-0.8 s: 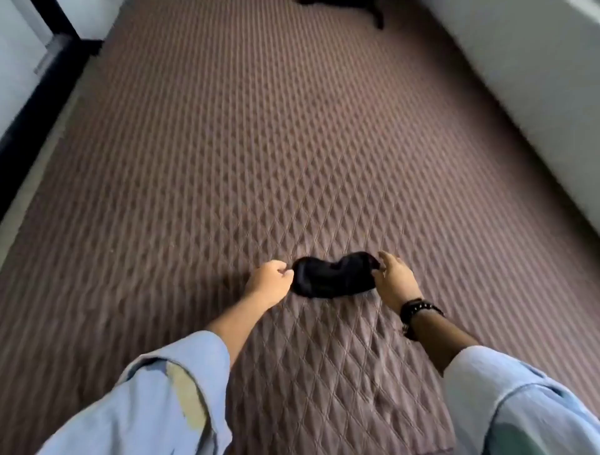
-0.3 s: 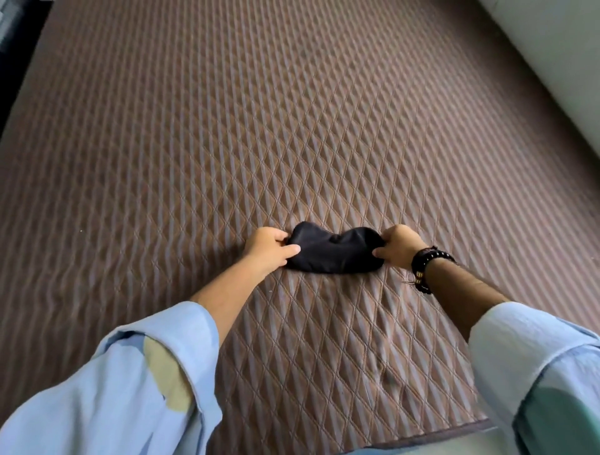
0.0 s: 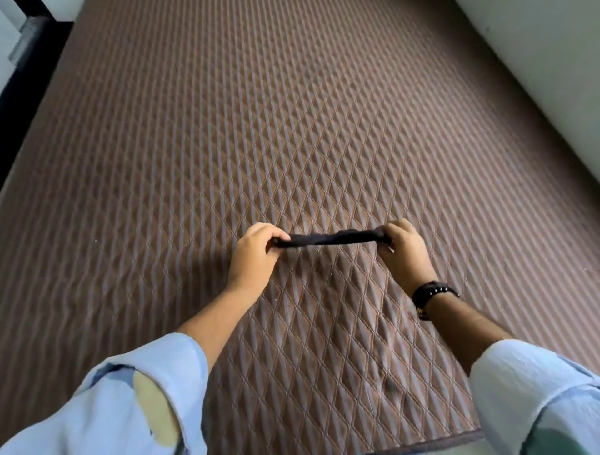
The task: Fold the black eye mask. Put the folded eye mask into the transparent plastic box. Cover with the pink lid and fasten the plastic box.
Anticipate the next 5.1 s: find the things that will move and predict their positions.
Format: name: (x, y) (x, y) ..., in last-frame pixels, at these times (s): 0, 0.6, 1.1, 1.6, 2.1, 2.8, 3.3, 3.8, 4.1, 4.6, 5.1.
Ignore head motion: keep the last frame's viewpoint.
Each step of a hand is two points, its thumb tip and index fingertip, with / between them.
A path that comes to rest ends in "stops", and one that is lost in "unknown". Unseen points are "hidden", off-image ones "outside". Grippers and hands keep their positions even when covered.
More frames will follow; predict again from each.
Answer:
black eye mask: (331, 238) (317, 279) (338, 278) (347, 278) (418, 289) hidden hidden hidden hidden hidden hidden
left hand: (272, 247)/(282, 239) (277, 271)/(265, 270) (322, 259)/(318, 258) (332, 273)/(334, 261) (403, 278)/(386, 277) unknown
right hand: (384, 244)/(380, 238) (381, 291)/(353, 258) (367, 300)/(342, 268) (375, 273)/(370, 283) (424, 302)/(419, 295) unknown

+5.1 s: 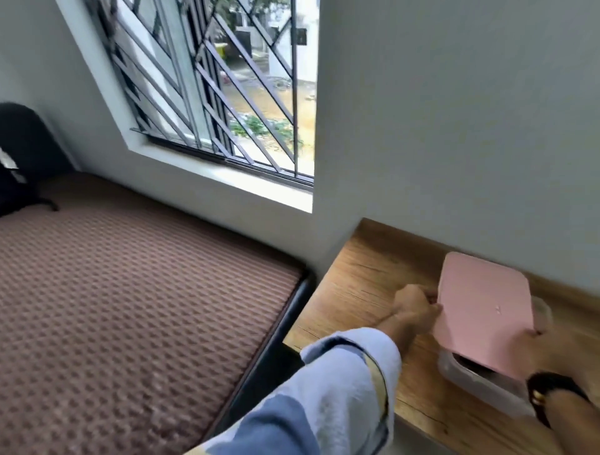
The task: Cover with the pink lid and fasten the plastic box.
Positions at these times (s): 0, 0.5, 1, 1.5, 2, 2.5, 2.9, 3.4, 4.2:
pink plastic lid: (484, 312) (498, 327) (497, 335) stops
left hand: (437, 307)/(436, 298) (454, 321)/(455, 311) (457, 316)/(459, 316) (460, 314)/(452, 312) (461, 323)/(451, 320) (464, 322)/(456, 299) (461, 322)/(454, 294) (465, 306)/(457, 302) (464, 310)/(458, 296)

